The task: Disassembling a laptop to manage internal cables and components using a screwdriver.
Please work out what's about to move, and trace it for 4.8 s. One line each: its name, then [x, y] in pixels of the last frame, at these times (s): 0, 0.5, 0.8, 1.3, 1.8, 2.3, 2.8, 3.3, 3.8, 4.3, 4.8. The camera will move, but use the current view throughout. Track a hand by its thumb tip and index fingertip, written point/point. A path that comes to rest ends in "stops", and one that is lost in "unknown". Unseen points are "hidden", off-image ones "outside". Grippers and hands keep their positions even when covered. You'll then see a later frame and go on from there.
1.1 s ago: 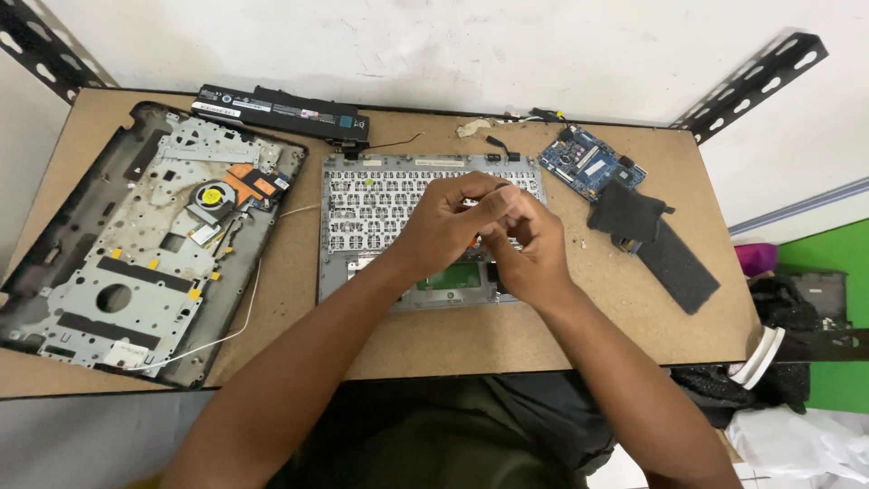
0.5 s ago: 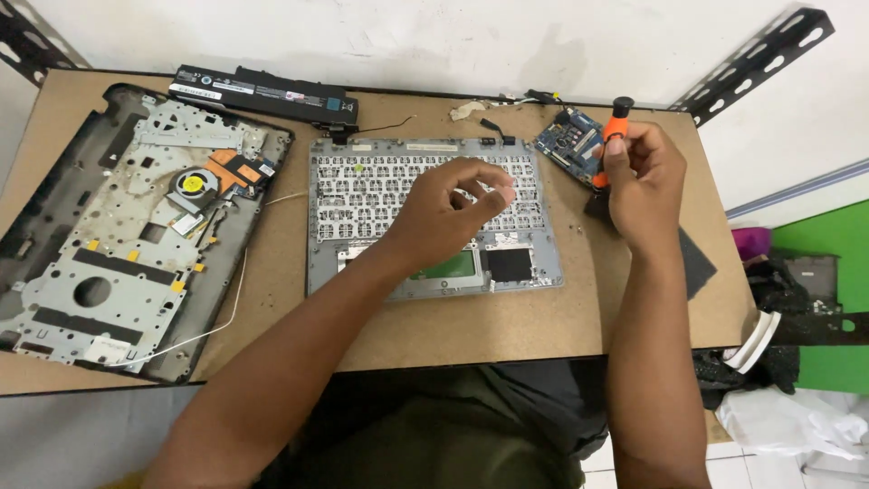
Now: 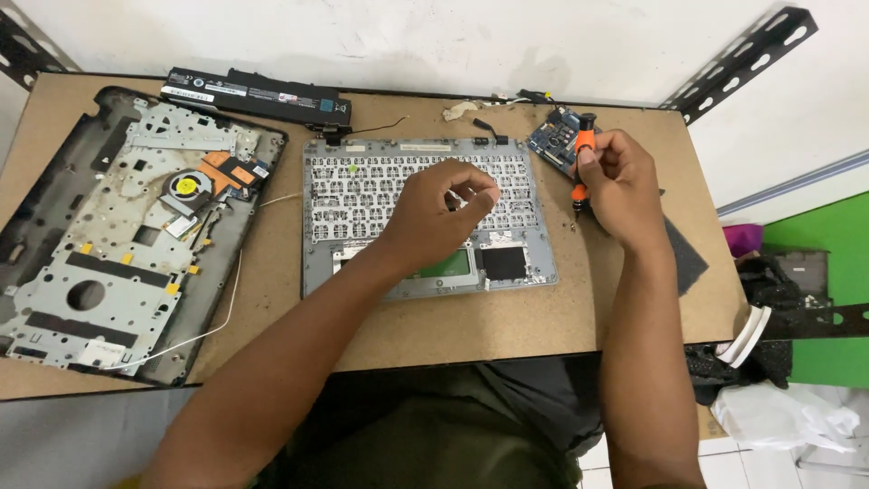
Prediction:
orange and black screwdriver: [582, 163] [579, 164] [581, 163] [589, 158] [596, 155] [606, 149] [607, 147] [609, 147] [611, 146] [618, 141] [643, 137]
left hand: [493, 192]/[498, 187] [491, 195]/[498, 193] [492, 195]/[498, 195] [498, 202]/[503, 203] [557, 228]/[547, 220] [585, 226]/[570, 213] [575, 220]/[565, 219] [568, 214]/[562, 214] [567, 204]/[568, 205] [586, 218]/[579, 216] [584, 201]/[583, 199]
right hand: [584, 152]/[577, 157] [578, 153]/[574, 157] [582, 151]/[580, 155] [583, 147]/[586, 142] [590, 140]/[596, 137] [602, 135]/[607, 136] [605, 133]/[611, 135] [608, 132]/[614, 133] [610, 132]/[617, 131] [617, 127]/[623, 131] [646, 125]/[648, 122]

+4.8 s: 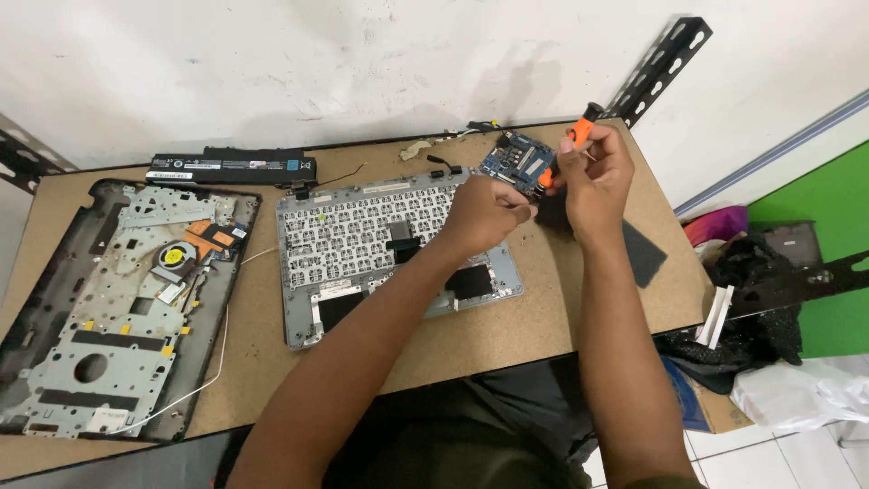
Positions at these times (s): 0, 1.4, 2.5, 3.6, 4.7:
orange and black screwdriver: [568, 149] [517, 180] [513, 198] [504, 201] [479, 219]
tiny metal screw: [532, 206] [452, 177] [442, 186] [430, 191] [415, 189]
left hand: [531, 213]/[531, 211] [446, 180]/[447, 177] [433, 191]/[438, 186] [418, 197]/[433, 186] [411, 192]/[419, 186]
right hand: [566, 139]/[570, 136] [512, 181]/[525, 169] [499, 209]/[524, 191] [489, 209]/[516, 194] [463, 224]/[489, 217]

